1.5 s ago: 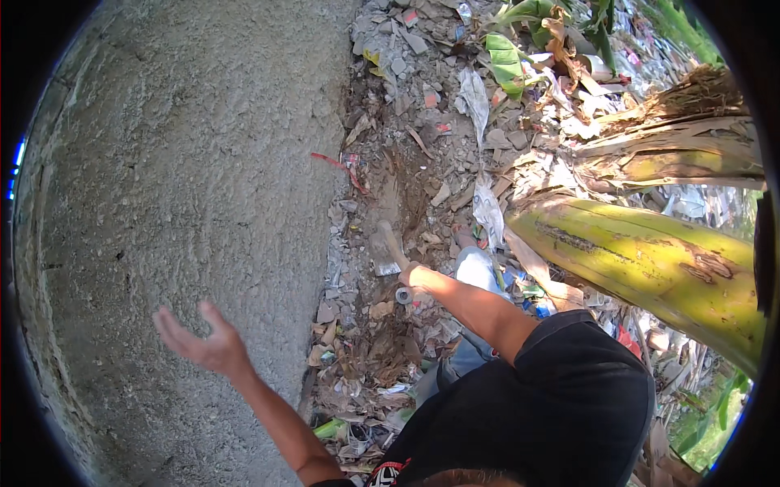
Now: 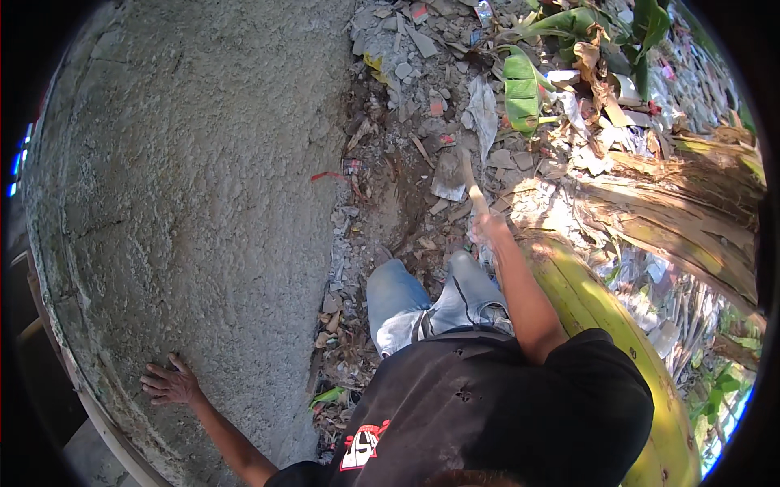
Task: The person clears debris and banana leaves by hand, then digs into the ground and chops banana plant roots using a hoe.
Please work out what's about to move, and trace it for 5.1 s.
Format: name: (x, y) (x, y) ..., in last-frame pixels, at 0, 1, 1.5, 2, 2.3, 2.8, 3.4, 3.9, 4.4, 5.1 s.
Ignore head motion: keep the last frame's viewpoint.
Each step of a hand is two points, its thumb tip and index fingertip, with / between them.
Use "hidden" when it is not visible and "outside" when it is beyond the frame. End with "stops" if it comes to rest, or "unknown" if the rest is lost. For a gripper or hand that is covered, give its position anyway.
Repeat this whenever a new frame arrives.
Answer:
hoe with wooden handle: (461, 174) (434, 169) (435, 170) (438, 172) (445, 174) (455, 176) (463, 177) stops
left hand: (172, 355)/(146, 365) (160, 329)/(132, 354) (152, 306)/(123, 330) (150, 302)/(123, 327) (143, 307)/(117, 337) unknown
right hand: (475, 217)/(475, 215) (467, 188)/(471, 187) (460, 188)/(458, 196) (459, 184)/(460, 185) (472, 182)/(473, 182) (480, 184)/(481, 181) (474, 185)/(473, 189) (476, 187)/(476, 190) (480, 185)/(479, 195) (486, 186)/(486, 191)

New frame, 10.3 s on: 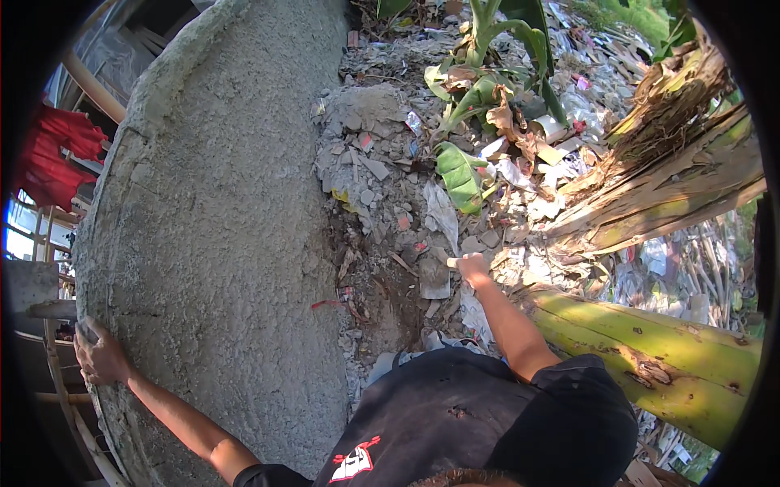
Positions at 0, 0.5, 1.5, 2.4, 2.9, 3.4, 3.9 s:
hoe with wooden handle: (436, 268) (440, 267) (446, 268) (437, 267) (430, 272) (425, 278) (424, 283)

